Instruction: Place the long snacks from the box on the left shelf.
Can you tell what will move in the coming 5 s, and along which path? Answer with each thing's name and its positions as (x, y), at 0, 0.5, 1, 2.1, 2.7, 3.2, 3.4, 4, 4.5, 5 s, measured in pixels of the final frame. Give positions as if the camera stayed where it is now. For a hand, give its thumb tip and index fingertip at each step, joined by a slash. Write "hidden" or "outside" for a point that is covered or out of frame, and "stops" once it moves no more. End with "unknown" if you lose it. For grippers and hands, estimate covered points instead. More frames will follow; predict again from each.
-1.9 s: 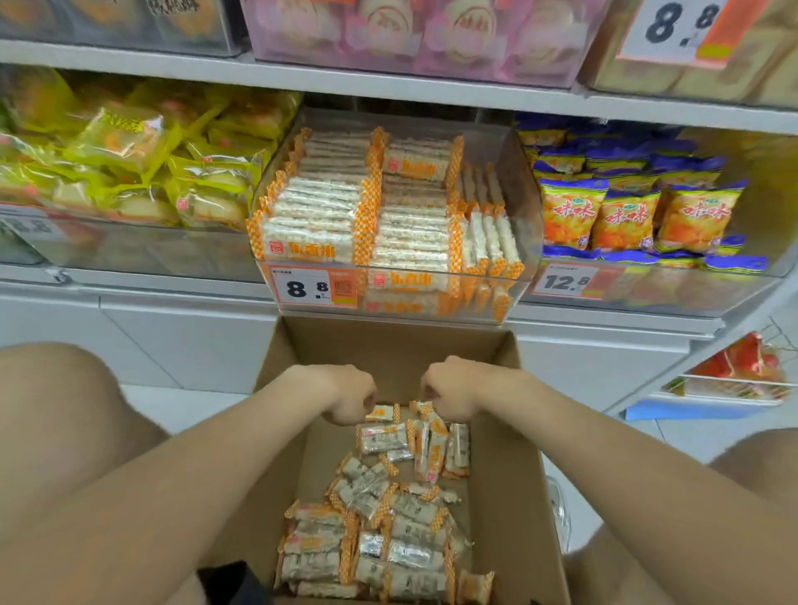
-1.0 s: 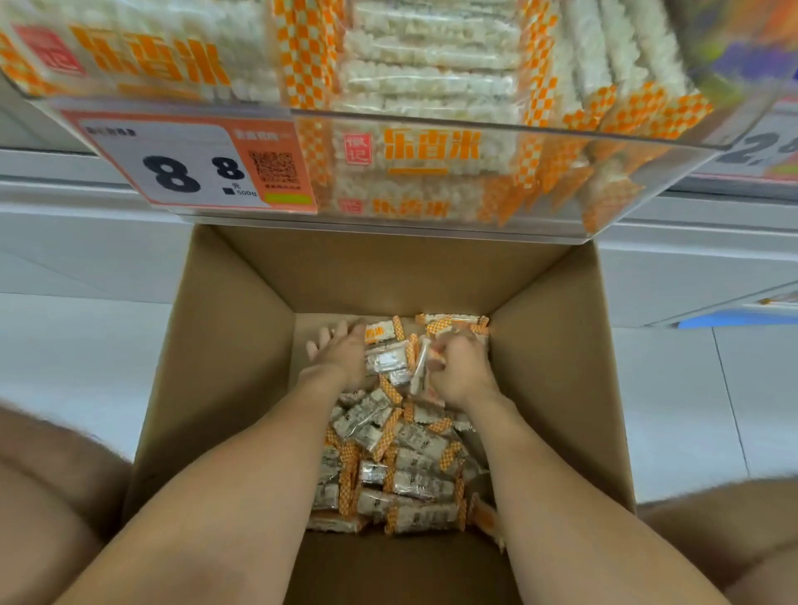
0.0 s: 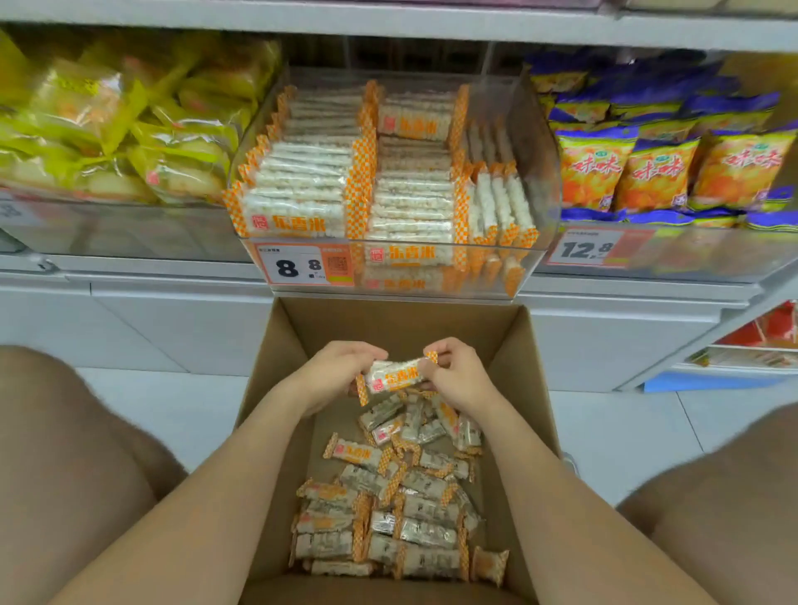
bunch of orange-and-white rice bars: (395, 377) (368, 336) (399, 160) (413, 134) (405, 136) (414, 129) (427, 133) stops
bunch of orange-and-white rice bars: hidden hidden hidden hidden hidden hidden hidden (396, 462) (400, 470) (402, 412)
left hand: (374, 371)/(389, 362) (369, 358)/(374, 319) (391, 152)/(386, 117) (377, 153)/(359, 123) (377, 153)/(355, 137) (365, 156)/(355, 132) (385, 221)/(376, 220) (366, 428)/(372, 432) (355, 472)/(367, 444) (370, 443)/(378, 430)
right hand: (418, 366)/(424, 356) (398, 313)/(409, 302) (412, 167)/(426, 130) (442, 149)/(432, 108) (421, 137)/(419, 104) (440, 147)/(448, 131) (420, 211)/(422, 229) (437, 416)/(427, 418) (438, 482)/(427, 460) (422, 401)/(432, 417)

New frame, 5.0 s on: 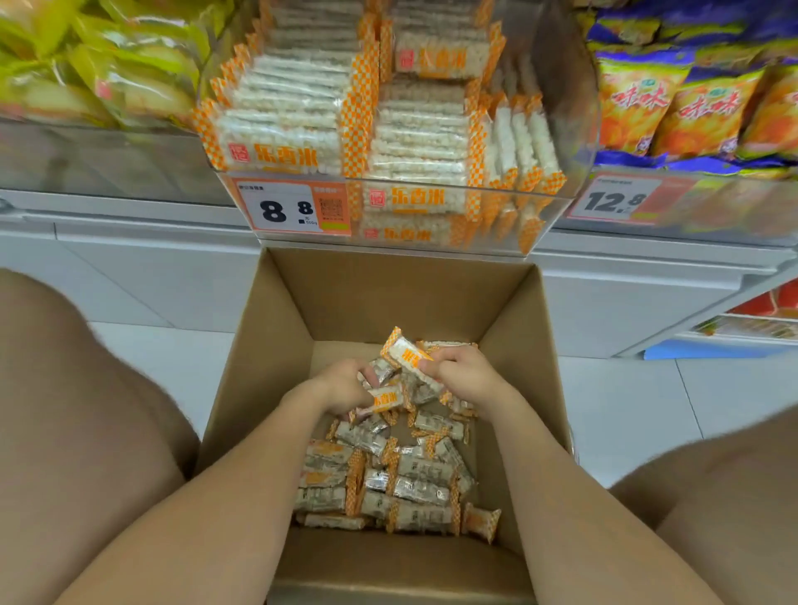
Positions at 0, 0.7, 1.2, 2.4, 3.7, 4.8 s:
bunch of orange-and-white rice bars: (399, 374) (414, 258) (410, 128) (405, 46) (430, 82) (430, 82)
left hand: (365, 404)/(374, 391) (376, 220)/(402, 238) (390, 109)/(389, 71) (394, 125)/(352, 47) (351, 444)/(363, 436) (368, 422)/(374, 390)
right hand: (420, 364)/(430, 379) (432, 221)/(449, 204) (436, 134)/(439, 72) (427, 90)/(435, 34) (435, 410)/(430, 421) (407, 357)/(416, 363)

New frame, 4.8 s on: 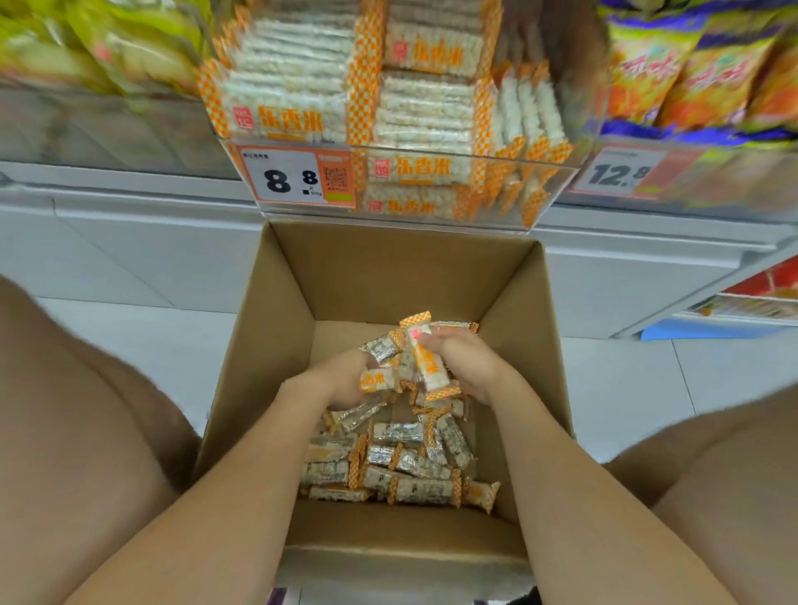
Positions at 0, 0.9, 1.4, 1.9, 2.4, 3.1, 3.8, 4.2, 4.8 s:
bunch of orange-and-white rice bars: (411, 364) (413, 147) (448, 43) (423, 63) (429, 65) (449, 64) stops
left hand: (371, 398)/(377, 368) (416, 167)/(404, 115) (370, 82)/(344, 18) (374, 105)/(342, 37) (375, 111)/(343, 57) (408, 278)/(410, 274) (344, 446)/(354, 425) (325, 463)/(331, 442) (362, 428)/(380, 416)
right hand: (410, 333)/(418, 340) (436, 145)/(441, 130) (467, 55)/(469, 9) (468, 63)/(445, 39) (486, 56)/(464, 23) (439, 222)/(423, 228) (435, 426)/(436, 435) (421, 488)/(408, 468) (419, 489)/(409, 457)

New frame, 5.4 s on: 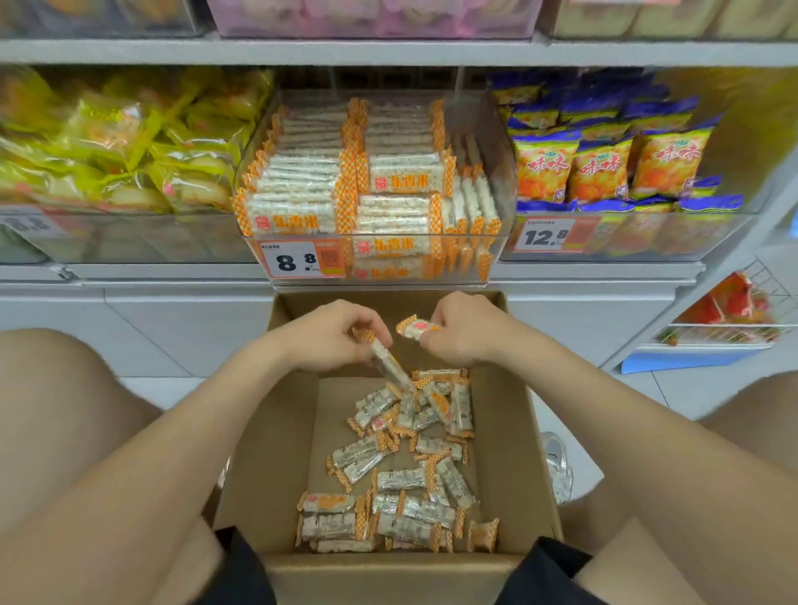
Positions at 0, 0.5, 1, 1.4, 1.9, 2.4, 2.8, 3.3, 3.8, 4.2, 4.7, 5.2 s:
pair of orange-and-white rice bars: (399, 349) (405, 298) (389, 255) (416, 178) (381, 190) (387, 190) (402, 191) stops
bunch of orange-and-white rice bars: hidden hidden hidden hidden hidden hidden hidden (399, 401) (399, 401) (393, 411) (394, 394) (397, 341)
left hand: (379, 350)/(388, 346) (367, 308)/(384, 260) (369, 257)/(384, 217) (335, 227)/(333, 170) (353, 231)/(328, 180) (351, 234)/(330, 179) (345, 254)/(340, 248) (361, 410)/(367, 408) (364, 445)/(387, 413) (391, 459)/(390, 435) (365, 403)/(377, 400) (399, 358)/(388, 345)
right hand: (424, 336)/(440, 346) (433, 290)/(430, 256) (387, 268)/(387, 225) (449, 191)/(436, 150) (405, 180)/(393, 165) (404, 182)/(405, 152) (391, 235)/(383, 235) (439, 379)/(443, 392) (433, 419)/(433, 404) (426, 437)/(416, 403) (405, 400)/(426, 349) (412, 346)/(412, 343)

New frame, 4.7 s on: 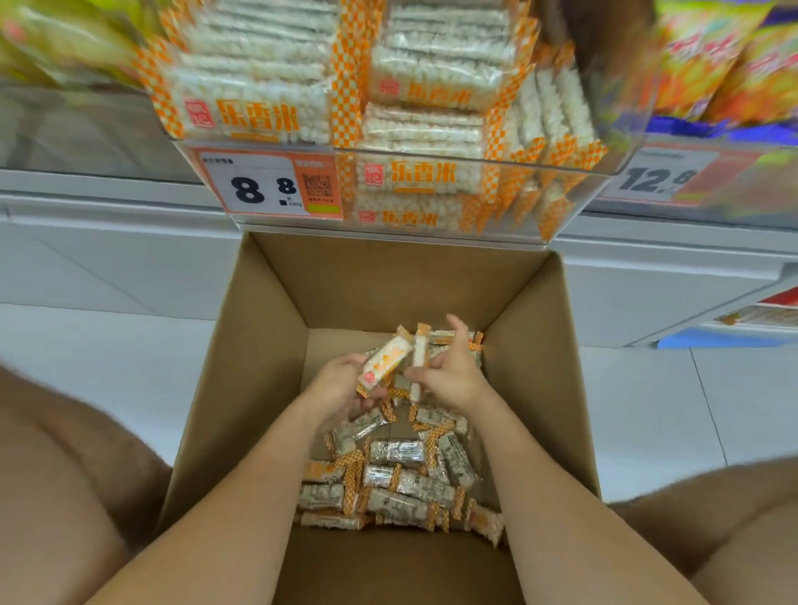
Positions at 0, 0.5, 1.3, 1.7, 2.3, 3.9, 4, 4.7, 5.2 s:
bunch of orange-and-white rice bars: (397, 361) (409, 311) (421, 83) (414, 106) (400, 95) (438, 103) stops
orange-and-white rice bar: hidden hidden hidden hidden hidden (431, 386) (433, 384) (408, 329) (462, 242)
orange-and-white rice bar: hidden (322, 476) (322, 476) (322, 476) (322, 476) hidden (339, 409) (367, 344) (351, 278)
left hand: (361, 371)/(375, 368) (414, 345)/(399, 320) (402, 104)/outside (372, 128)/outside (361, 113)/outside unknown
right hand: (410, 374)/(441, 313) (430, 321)/(429, 315) (478, 88)/(451, 21) (470, 94)/(463, 34) (434, 74)/(440, 21) (380, 431)/(387, 383) (381, 429)/(389, 388) (411, 358)/(420, 297) (461, 164)/(490, 136)

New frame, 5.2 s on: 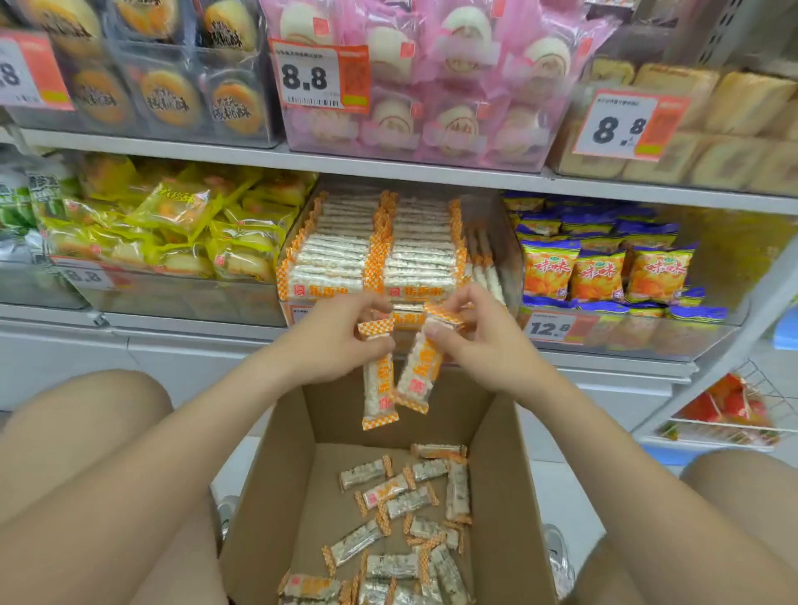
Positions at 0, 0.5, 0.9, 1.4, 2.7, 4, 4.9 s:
orange-and-white rice bar: (424, 358) (428, 287) (404, 297) (417, 297) (417, 297) (417, 297) hidden
orange-and-white rice bar: (378, 374) (360, 356) (353, 358) (392, 315) (473, 219) hidden hidden
left hand: (393, 338)/(393, 309) (372, 315)/(376, 265) (369, 320)/(378, 257) (383, 286)/(376, 269) (429, 282)/(412, 251) (376, 492)/(385, 493) (377, 524)/(373, 506)
right hand: (429, 324)/(442, 311) (445, 283)/(445, 263) (426, 300)/(423, 289) (435, 278)/(423, 264) (495, 246)/(488, 237) (448, 498)/(445, 505) (416, 515)/(417, 507)

